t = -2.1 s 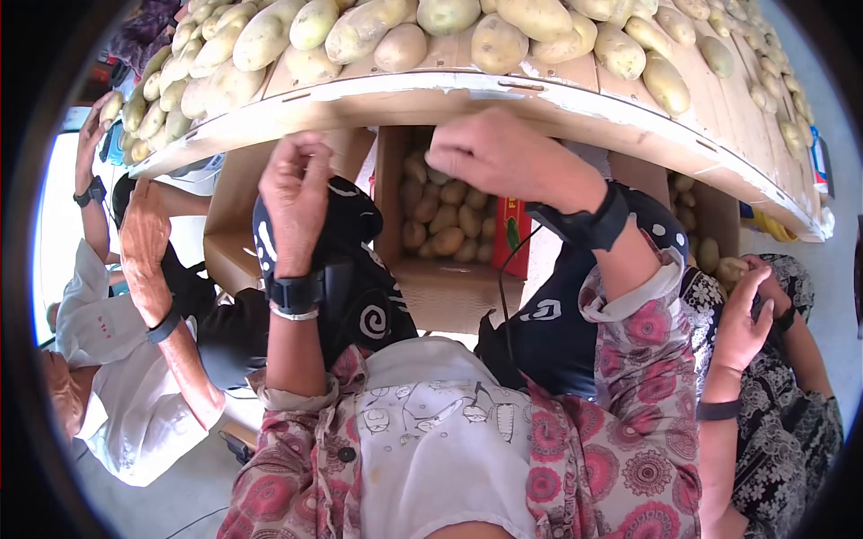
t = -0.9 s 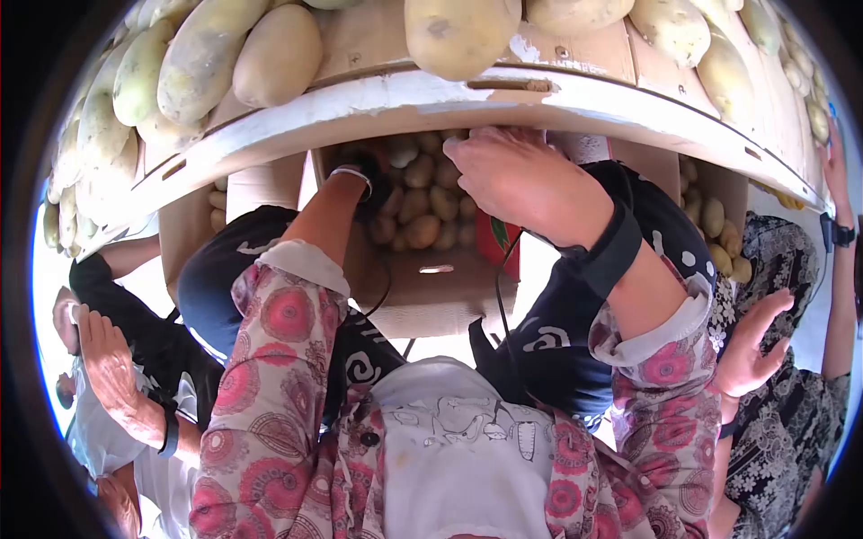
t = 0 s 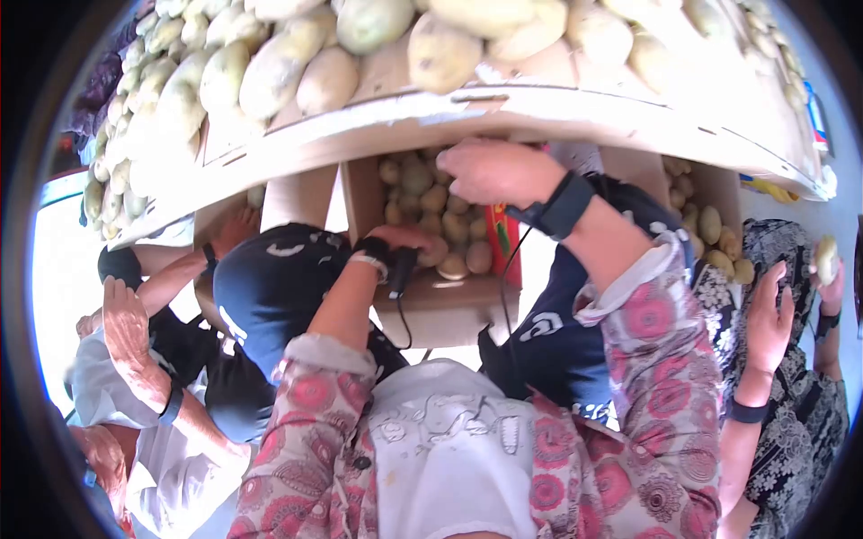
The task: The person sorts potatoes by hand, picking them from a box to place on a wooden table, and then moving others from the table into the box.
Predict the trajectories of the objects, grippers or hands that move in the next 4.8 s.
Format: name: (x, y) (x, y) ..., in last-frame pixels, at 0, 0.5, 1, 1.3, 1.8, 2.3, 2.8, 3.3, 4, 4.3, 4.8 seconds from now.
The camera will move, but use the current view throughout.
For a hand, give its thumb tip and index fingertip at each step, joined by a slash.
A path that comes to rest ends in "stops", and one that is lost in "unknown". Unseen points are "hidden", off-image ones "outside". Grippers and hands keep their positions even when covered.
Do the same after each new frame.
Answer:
oval tan potato: (431, 252) (424, 204) (444, 245) (441, 228) (430, 168) (714, 4) outside stops
large long greenish potato: hidden hidden hidden hidden hidden (394, 244) (258, 200) (326, 184) (327, 199) (296, 189) outside
left hand: (420, 261)/(427, 250) (404, 222)/(406, 184) (407, 201)/(408, 175) (432, 168)/(432, 151) (442, 209)/(443, 182) (390, 272)/(396, 194) (207, 195)/(266, 165) (211, 285)/(272, 138) (298, 279)/(294, 148) (260, 240)/(250, 139) (273, 211)/(298, 200)
right hand: (462, 190)/(458, 178) (399, 216)/(409, 204) (447, 284)/(447, 278) (441, 280)/(442, 278) (427, 193)/(402, 187) outside outside (305, 219)/(341, 98) (345, 123)/(315, 128) (318, 251)/(265, 147) outside

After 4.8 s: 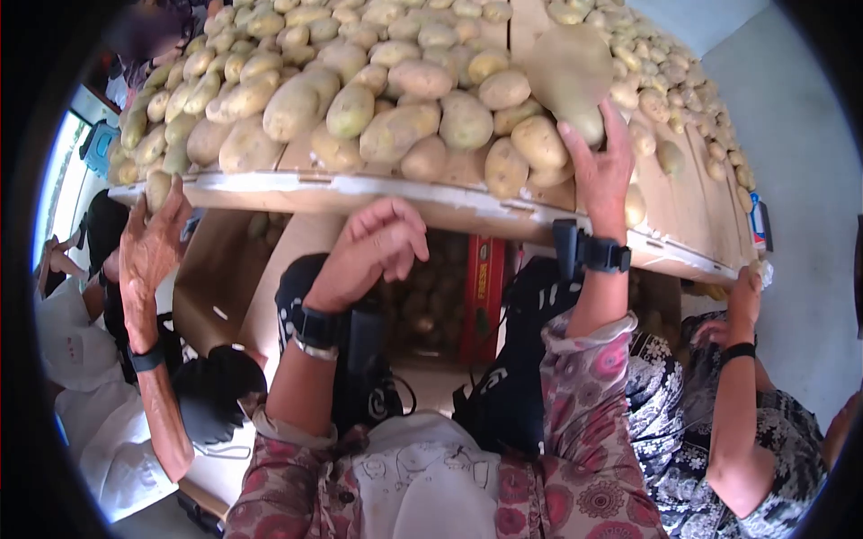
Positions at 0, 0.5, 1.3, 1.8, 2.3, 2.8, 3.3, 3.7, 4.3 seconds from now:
oval golden potato: hidden hidden hidden hidden (398, 328) (467, 103) (466, 69) stops
left hand: (404, 226)/(416, 227) (326, 179)/(353, 193) (261, 168)/(277, 192) (256, 178)/(278, 191) (242, 186)/(258, 194) (252, 188)/(260, 198) (263, 185)/(269, 193) (277, 185)/(279, 188) (309, 143)/(324, 148)
right hand: (562, 126)/(596, 91) (545, 201)/(534, 204) (410, 327)/(409, 322) (388, 336)/(392, 323) (403, 301)/(375, 305) (442, 123)/(463, 69) (465, 73)/(481, 50) (427, 196)/(426, 213) (433, 291)/(428, 282)

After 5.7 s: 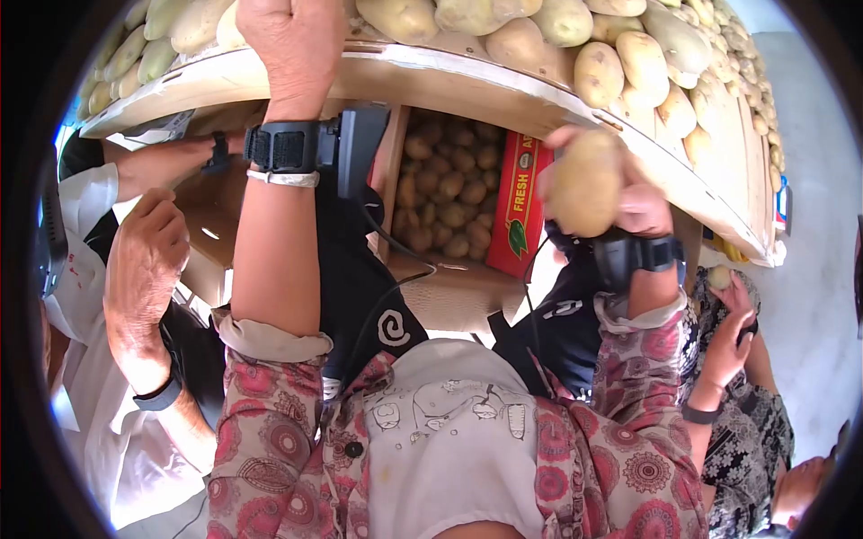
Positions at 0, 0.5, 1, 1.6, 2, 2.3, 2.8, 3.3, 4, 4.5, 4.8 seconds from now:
large tapered tan potato: (587, 182) (539, 185) outside outside stops
oblong pale yellow potato: hidden hidden hidden hidden hidden hidden hidden hidden hidden (445, 215) (515, 196)
right hand: (625, 199)/(545, 148) (568, 156)/(542, 131) unknown

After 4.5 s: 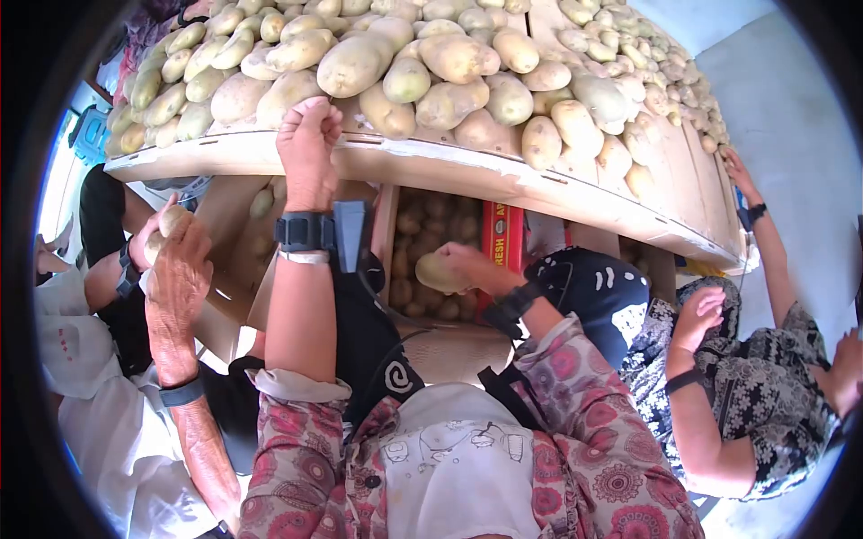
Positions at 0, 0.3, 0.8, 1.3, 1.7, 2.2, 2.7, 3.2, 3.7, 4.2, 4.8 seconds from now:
oblong pale yellow potato: (442, 272) (492, 245) (563, 228) (655, 87) (607, 70) hidden hidden hidden hidden (625, 86) (625, 86)
plump yellowish potato: hidden hidden hidden hidden hidden hidden hidden hidden (449, 250) (482, 248) (418, 23)
left hand: (324, 101)/(325, 101) (331, 97)/(333, 95) (409, 110)/(414, 104) (521, 120)/(533, 93) (515, 109)/(525, 95) (492, 91)/(495, 84) (407, 77)/(408, 75) (387, 75)/(388, 71) (362, 119)/(360, 116) (496, 260)/(493, 209) (437, 35)/outside
right hand: (447, 258)/(434, 263) (512, 220)/(474, 225) (584, 224)/(554, 202) (657, 86)/(665, 75) (610, 60)/(614, 58) (621, 69)/(618, 63) (458, 264)/(458, 261) (425, 269)/(425, 253) (448, 248)/(435, 249) (498, 197)/(463, 225) (474, 264)/(472, 262)

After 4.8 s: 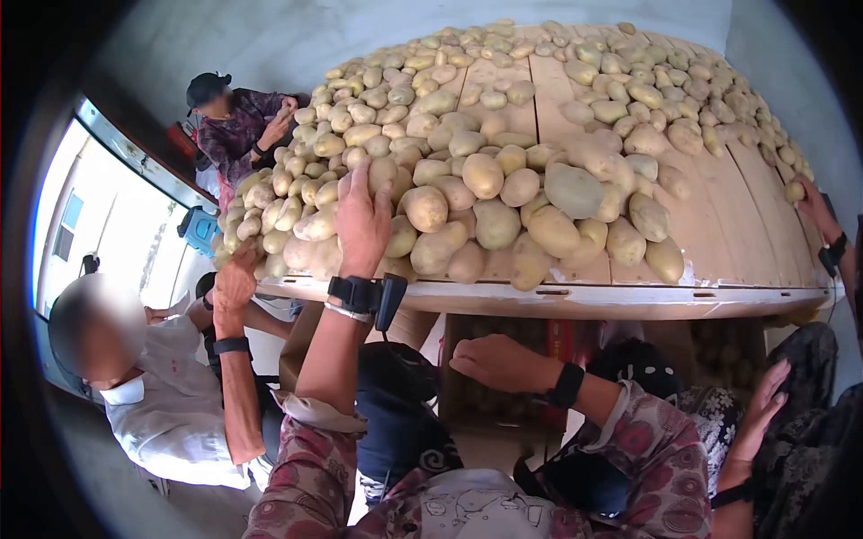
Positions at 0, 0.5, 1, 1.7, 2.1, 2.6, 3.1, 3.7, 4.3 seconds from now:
yellow-green potato: hidden hidden hidden hidden (471, 359) (421, 328) (399, 313) (388, 311) (375, 304)
brownish potato: hidden hidden hidden hidden (497, 388) (475, 366) (499, 287) (519, 236) (514, 283)
left hand: (385, 185)/(365, 159) (383, 195)/(369, 165) (383, 249)/(393, 243) (386, 245)/(393, 243) (387, 254)/(389, 248) (420, 323)/(426, 304) (369, 299)/(406, 286) (357, 305)/(397, 285) (350, 303)/(389, 284)
right hand: (458, 364)/(467, 363) (502, 339)/(507, 340) (513, 378)/(514, 376) (508, 384)/(506, 373) (467, 374)/(472, 355) (428, 349)/(414, 305) (527, 241)/(487, 256) (557, 222)/(509, 214) (532, 243)/(500, 258)

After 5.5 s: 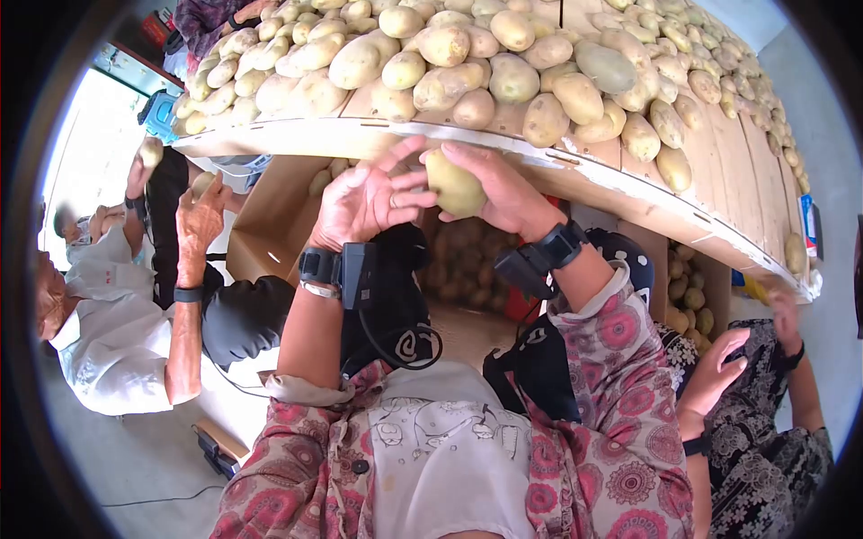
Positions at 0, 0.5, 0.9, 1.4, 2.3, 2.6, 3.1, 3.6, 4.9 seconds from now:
large tapered tan potato: (444, 43) (444, 43) (444, 43) (444, 43) (437, 38) (443, 26) (464, 170) (436, 169) (440, 294)
yellow-green potato: (454, 182) (492, 171) (515, 197) hidden hidden hidden hidden hidden hidden
left hand: (360, 161)/(422, 144) (325, 153)/(389, 125) (300, 161)/(367, 126) (300, 157)/(364, 122) (299, 160)/(367, 123) (297, 162)/(364, 123) (357, 160)/(414, 137) (400, 151)/(454, 168) (286, 150)/(348, 125)
right hand: (452, 141)/(426, 156) (503, 121)/(476, 134) (522, 143)/(518, 169) (503, 145)/(495, 153) (436, 62)/(436, 15) (451, 46)/(465, 3) (464, 114)/(427, 127) (433, 123)/(422, 131) (474, 180)/(476, 179)

